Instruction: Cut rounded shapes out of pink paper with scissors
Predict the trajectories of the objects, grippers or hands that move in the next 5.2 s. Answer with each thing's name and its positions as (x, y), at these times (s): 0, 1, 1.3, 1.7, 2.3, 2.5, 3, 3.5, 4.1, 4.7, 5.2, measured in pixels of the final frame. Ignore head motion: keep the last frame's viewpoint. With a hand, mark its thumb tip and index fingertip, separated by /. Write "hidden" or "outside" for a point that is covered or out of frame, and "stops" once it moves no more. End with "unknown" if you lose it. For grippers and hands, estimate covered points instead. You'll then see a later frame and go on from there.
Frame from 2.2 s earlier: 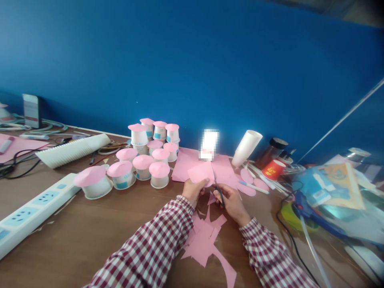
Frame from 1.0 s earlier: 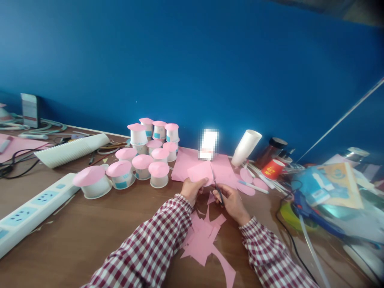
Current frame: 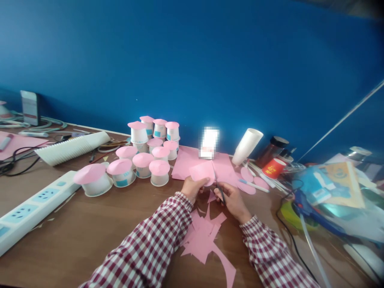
left hand: (211, 177)/(204, 181) (215, 178)/(213, 182) stops

